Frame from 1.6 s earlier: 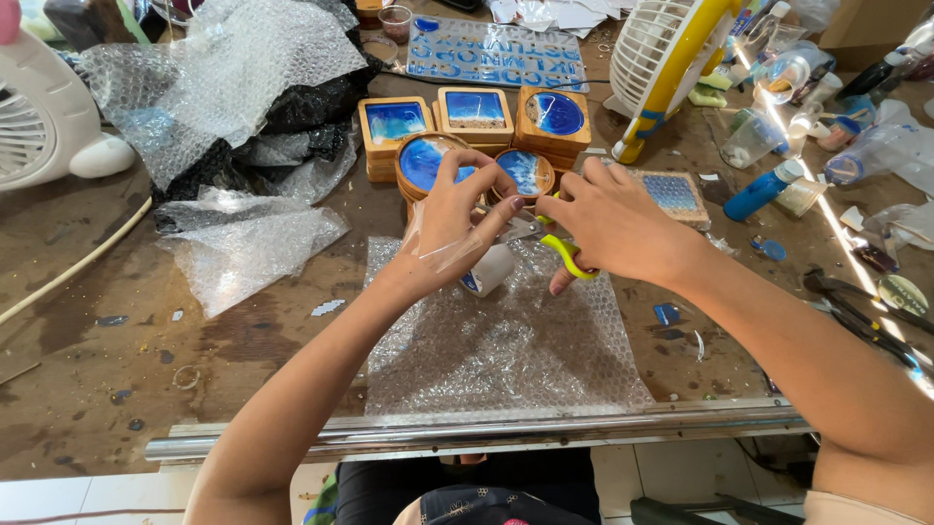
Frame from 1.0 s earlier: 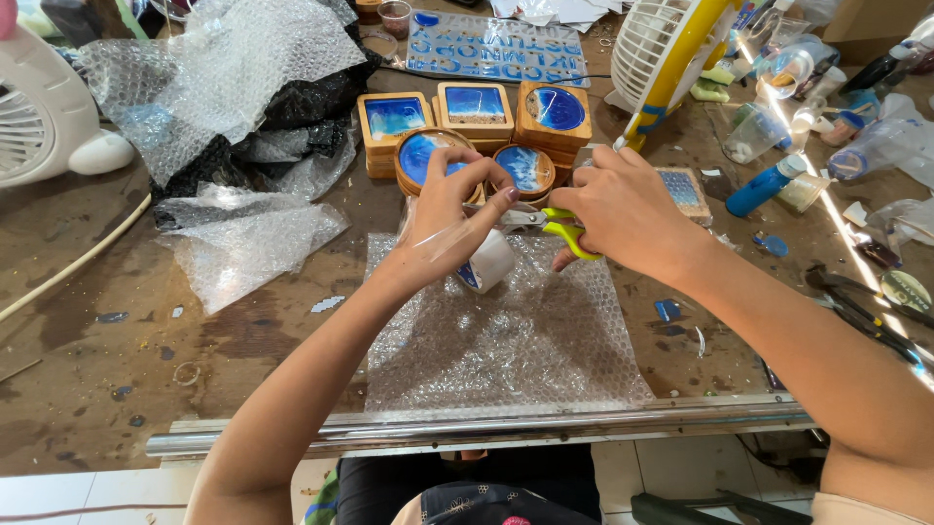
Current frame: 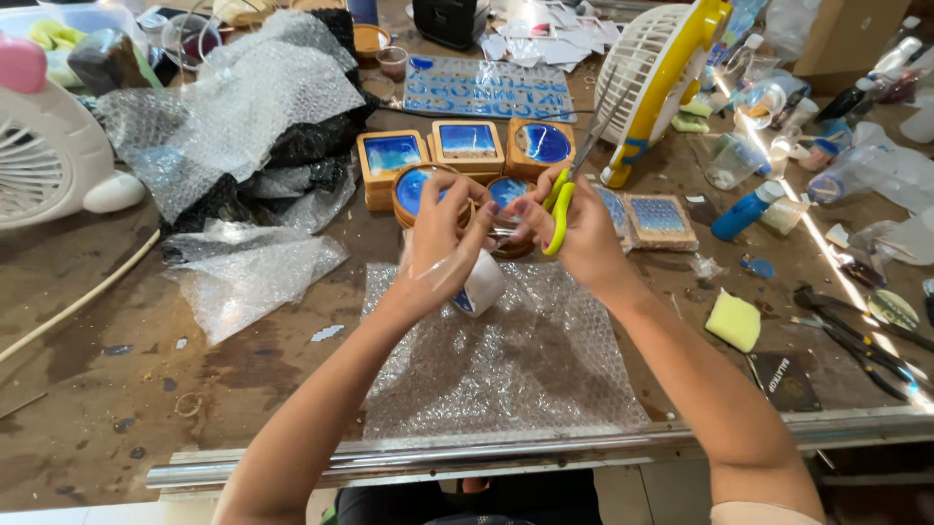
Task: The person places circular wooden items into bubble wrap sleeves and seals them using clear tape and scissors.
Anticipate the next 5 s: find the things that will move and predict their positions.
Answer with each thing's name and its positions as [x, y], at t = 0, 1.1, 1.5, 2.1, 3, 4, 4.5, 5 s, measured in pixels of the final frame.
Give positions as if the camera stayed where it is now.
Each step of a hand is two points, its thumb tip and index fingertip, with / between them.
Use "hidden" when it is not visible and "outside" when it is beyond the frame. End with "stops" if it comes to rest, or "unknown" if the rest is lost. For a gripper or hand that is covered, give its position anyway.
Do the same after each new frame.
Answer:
scissors with lime-green handles: [569, 178] [468, 239] [464, 250] [563, 212] [534, 290] [565, 278] [561, 253] [533, 259]
left hand: [494, 201]/[491, 210] [496, 261]/[493, 250] [491, 260]/[490, 238] [472, 266]/[488, 223] [500, 255]/[509, 222] [492, 253]/[489, 221] stops
right hand: [514, 201]/[537, 193] [458, 277]/[470, 246] [452, 276]/[463, 236] [517, 258]/[540, 214] [493, 315]/[517, 299] [538, 320]/[539, 270] [561, 299]/[561, 245] [544, 310]/[538, 249]

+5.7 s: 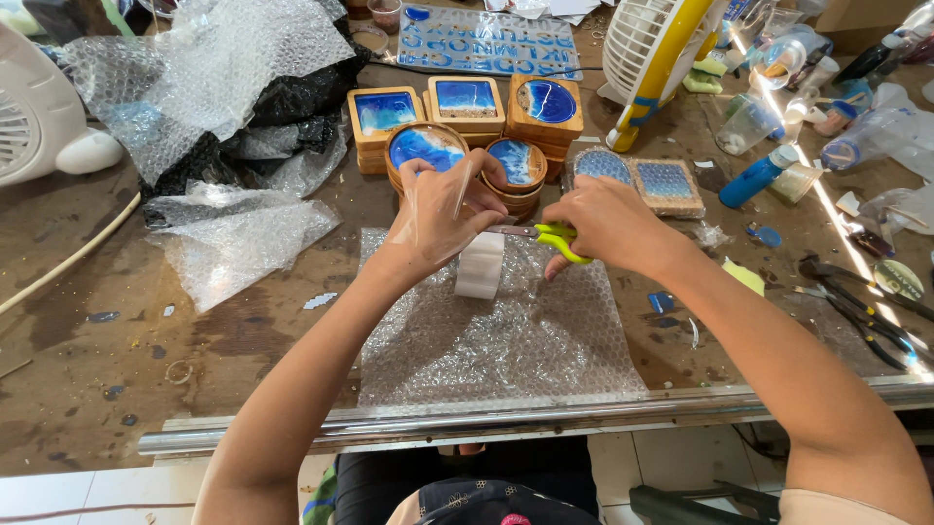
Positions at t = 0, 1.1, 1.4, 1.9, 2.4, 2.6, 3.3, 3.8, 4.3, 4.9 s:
scissors with lime-green handles: [539, 233] [530, 241] [532, 165] [545, 107] [373, 206] [358, 224] [437, 182] [574, 242] [526, 249] [526, 236]
roll of clear tape: [480, 265] [480, 263] [476, 264] [475, 268] [475, 269] [470, 275] [475, 274] [478, 261] [475, 257] [473, 248]
left hand: [496, 225]/[497, 189] [486, 233]/[477, 223] [484, 242]/[478, 232] [485, 232]/[476, 226] [460, 200]/[464, 192] [424, 231]/[433, 206] [482, 242]/[479, 215] [484, 230]/[471, 226] [478, 224]/[469, 223] [477, 218]/[462, 216]
right hand: [554, 279]/[568, 237] [529, 299]/[536, 232] [492, 185]/[519, 153] [499, 142]/[527, 115] [371, 256]/[367, 220] [369, 283]/[375, 229] [452, 250]/[421, 177] [555, 294]/[564, 234] [480, 283]/[509, 248] [483, 266]/[509, 239]

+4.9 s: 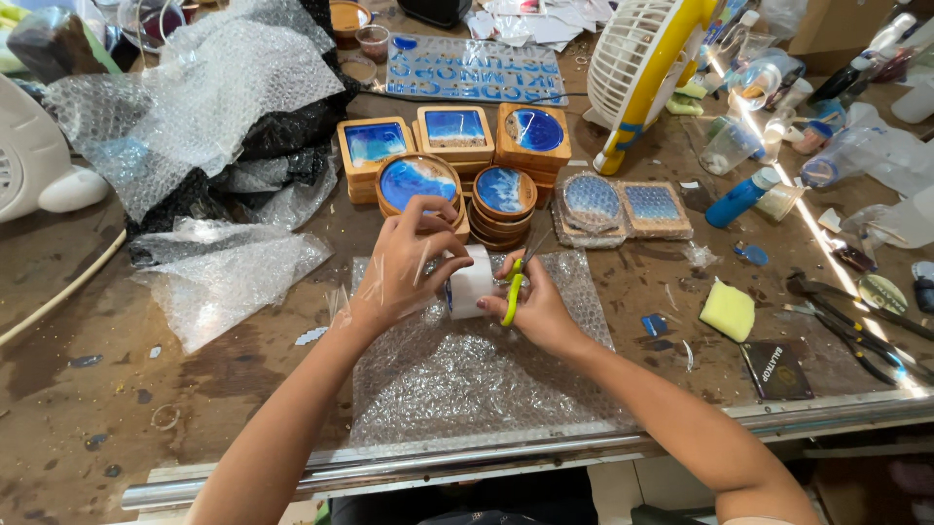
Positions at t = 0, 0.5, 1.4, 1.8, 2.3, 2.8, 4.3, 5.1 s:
scissors with lime-green handles: [520, 268] [532, 260] [504, 250] [505, 256] [507, 260] [509, 259] [517, 261] [527, 232]
roll of clear tape: [467, 283] [460, 281] [459, 289] [463, 298] [465, 298] [463, 298] [458, 304] [455, 300]
left hand: [470, 255]/[456, 254] [460, 248]/[455, 247] [461, 250]/[452, 248] [459, 245]/[452, 245] [462, 250]/[454, 250] [461, 251]/[452, 251] [459, 248]/[460, 249] [448, 236]/[449, 244]
right hand: [477, 300]/[503, 271] [538, 323]/[526, 255] [526, 294]/[507, 244] [531, 302]/[517, 249] [527, 327]/[505, 246] [533, 305]/[518, 251] [534, 306]/[533, 252] [509, 271]/[520, 223]

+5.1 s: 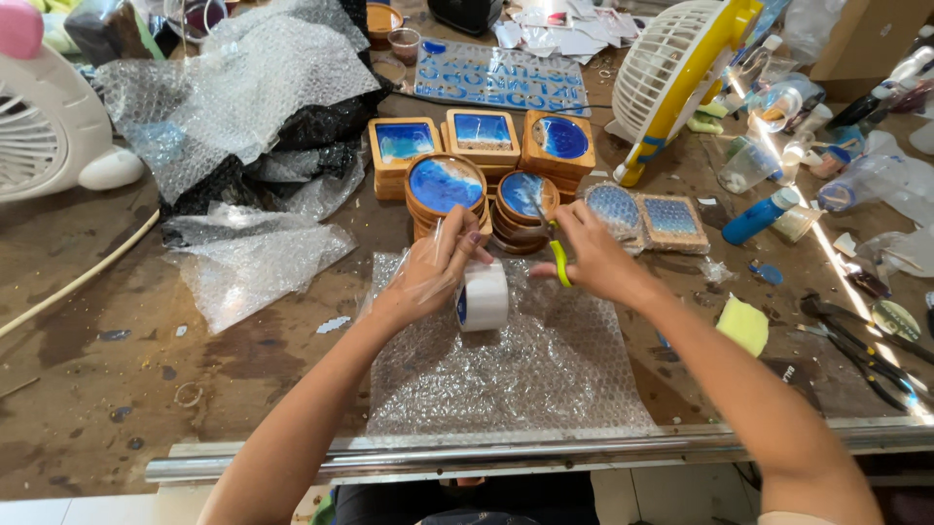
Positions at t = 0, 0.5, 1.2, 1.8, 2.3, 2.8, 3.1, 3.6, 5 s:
scissors with lime-green handles: [552, 236] [555, 216] [393, 216] [371, 253] [523, 203] [532, 296] [551, 270] [586, 280] [562, 272]
roll of clear tape: [482, 296] [479, 297] [490, 317] [491, 316] [488, 312] [494, 293] [499, 276] [497, 292] [498, 304]
left hand: [480, 234]/[479, 242] [492, 250]/[486, 230] [497, 281]/[520, 261] [481, 278]/[497, 269] [490, 274]/[496, 252] [510, 277]/[509, 264] [544, 311]/[529, 309] [507, 267]/[511, 238] [509, 269]/[515, 237]
right hand: [531, 274]/[545, 227] [506, 234]/[537, 223] [407, 278]/[385, 229] [394, 303]/[384, 252] [479, 237]/[508, 199] [482, 310]/[517, 300] [502, 296]/[537, 283] [563, 332]/[565, 265] [575, 315]/[589, 278]

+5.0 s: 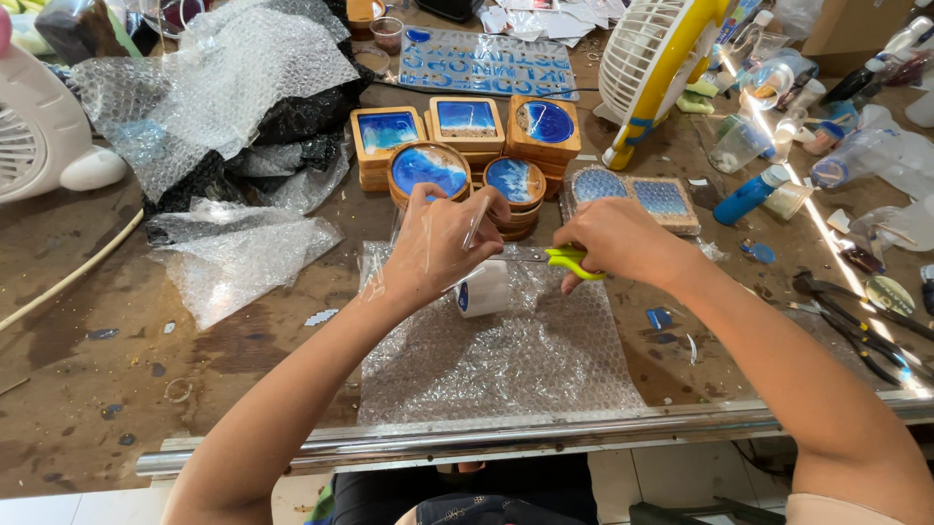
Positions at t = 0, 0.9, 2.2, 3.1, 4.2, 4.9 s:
scissors with lime-green handles: [549, 255] [574, 222] [566, 279] [576, 283] [515, 262] [514, 297]
roll of clear tape: [483, 289] [476, 281] [486, 302] [477, 294] [469, 283] [477, 268]
left hand: [493, 253]/[497, 221] [487, 231]/[475, 204] [528, 171]/[532, 156] [525, 206]/[527, 189] [478, 302]/[476, 255] [485, 290]/[484, 253]
right hand: [563, 298]/[576, 261] [529, 263]/[562, 226] [502, 276]/[536, 273] [511, 298]/[554, 275] [487, 261]/[501, 261] [499, 283]/[506, 292]

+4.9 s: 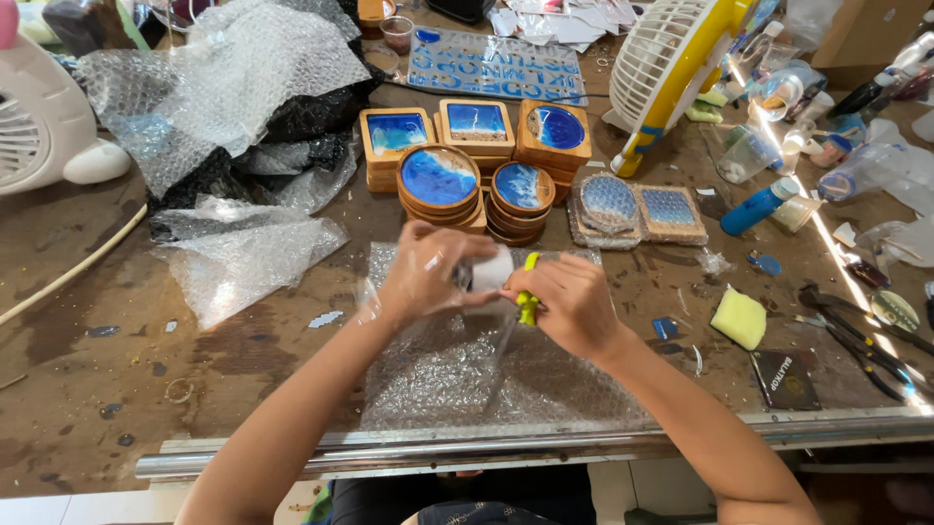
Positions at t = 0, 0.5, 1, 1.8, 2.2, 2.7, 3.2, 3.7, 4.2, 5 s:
scissors with lime-green handles: [524, 303] [521, 242] [557, 227] [540, 251] [544, 254] [538, 264] [545, 264] [531, 269] [629, 300] [331, 332]
roll of clear tape: [486, 273] [479, 271] [477, 279] [479, 279] [480, 282] [480, 275] [478, 280] [483, 276] [566, 323] [325, 300]
left hand: [493, 294]/[493, 257] [501, 282]/[498, 244] [500, 244]/[493, 237] [499, 236]/[493, 229] [499, 240]/[494, 234] [483, 235]/[492, 204] [486, 248]/[497, 208] [492, 232]/[492, 206] [471, 224]/[466, 206] [92, 257]/[81, 253]
right hand: [509, 288]/[516, 298] [506, 251]/[515, 237] [542, 285]/[553, 220] [552, 300]/[548, 248] [553, 302]/[573, 263] [541, 327]/[553, 257] [540, 329]/[556, 255] [484, 289]/[519, 260] [580, 324]/[621, 284] [364, 333]/[332, 329]

